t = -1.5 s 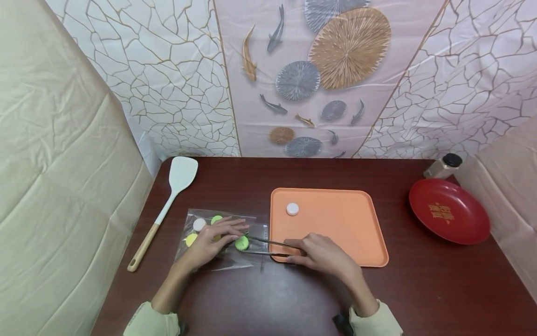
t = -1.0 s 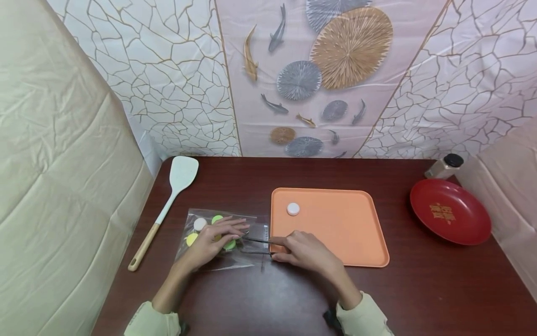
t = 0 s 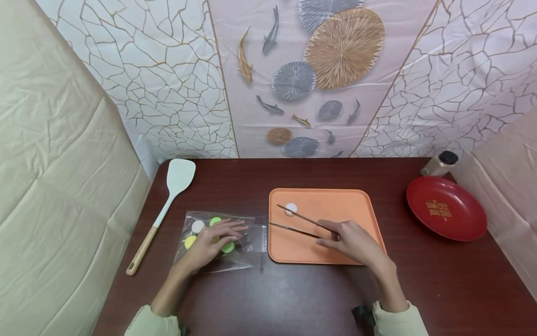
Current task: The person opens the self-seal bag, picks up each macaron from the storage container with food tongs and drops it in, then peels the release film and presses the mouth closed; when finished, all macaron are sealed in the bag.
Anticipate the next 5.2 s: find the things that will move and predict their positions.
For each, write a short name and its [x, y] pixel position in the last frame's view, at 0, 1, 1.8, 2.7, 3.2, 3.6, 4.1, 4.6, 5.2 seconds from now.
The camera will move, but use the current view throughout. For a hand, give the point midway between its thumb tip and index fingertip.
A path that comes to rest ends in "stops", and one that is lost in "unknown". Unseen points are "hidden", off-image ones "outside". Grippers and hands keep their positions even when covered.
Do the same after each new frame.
metal food tongs: [312, 229] [321, 227] [283, 240] [269, 239] [379, 230] [398, 239] [397, 250] stops
white macaron: [290, 209] [290, 209] [248, 232] [235, 228] [231, 226] hidden hidden hidden [228, 231]
left hand: [245, 238] [246, 236] [246, 237] [246, 237] [252, 219] [257, 212] [258, 218] [255, 217] [249, 214]
right hand: [320, 232] [330, 231] [293, 244] [278, 242] [391, 244] [411, 254] [401, 248] [252, 299] [245, 267]

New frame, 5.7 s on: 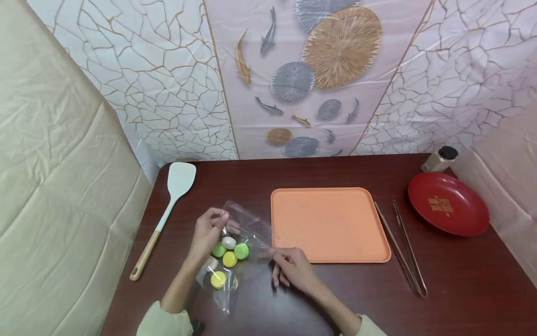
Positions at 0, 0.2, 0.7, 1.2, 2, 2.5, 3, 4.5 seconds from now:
clear self-seal bag: [232, 254] [237, 254] [241, 250] [242, 247] [243, 250] stops
green macaron: [242, 251] [247, 251] [256, 263] [257, 257] hidden hidden hidden [257, 258]
white macaron: [228, 243] [232, 248] [240, 264] [242, 259] hidden hidden hidden [241, 254]
left hand: [235, 215] [233, 217] [221, 231] [221, 233] [224, 237] [227, 237] stops
right hand: [269, 252] [275, 245] [281, 238] [285, 220] [223, 232] [227, 234] [225, 229] [245, 217]

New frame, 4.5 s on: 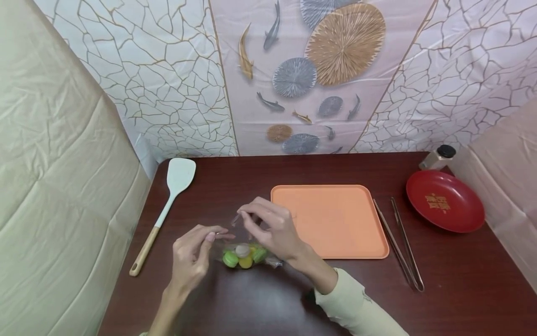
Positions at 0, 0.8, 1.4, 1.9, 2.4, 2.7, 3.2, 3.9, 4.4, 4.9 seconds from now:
clear release film strip: [237, 219] [282, 214] [322, 215] [339, 215] [381, 263] [409, 282] [389, 254] [387, 266] stops
right hand: [248, 214] [306, 206] [358, 208] [385, 208] [406, 250] [417, 255] [393, 216] [346, 207] [279, 226] [282, 223]

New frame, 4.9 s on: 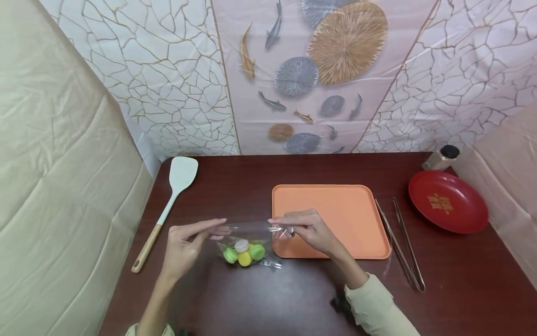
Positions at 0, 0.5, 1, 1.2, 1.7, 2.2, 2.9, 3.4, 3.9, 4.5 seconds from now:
clear self-seal bag: [246, 245] [246, 245] [247, 247] [247, 249] [245, 248] [245, 246] [243, 257] [244, 225] [243, 221] [245, 219]
green macaron: [258, 252] [257, 251] [258, 253] [259, 254] [258, 255] [258, 254] [256, 262] [252, 236] [251, 228] [251, 228]
white macaron: [242, 245] [241, 245] [241, 245] [242, 247] [241, 248] [241, 247] [237, 254] [236, 238] [234, 229] [236, 230]
left hand: [225, 224] [224, 230] [229, 230] [230, 225] [226, 223] [223, 225] [213, 244] [226, 200] [233, 200] unknown
right hand: [283, 222] [287, 231] [260, 228] [247, 234] [284, 237] [289, 235] [284, 238] [274, 191] [273, 195] unknown

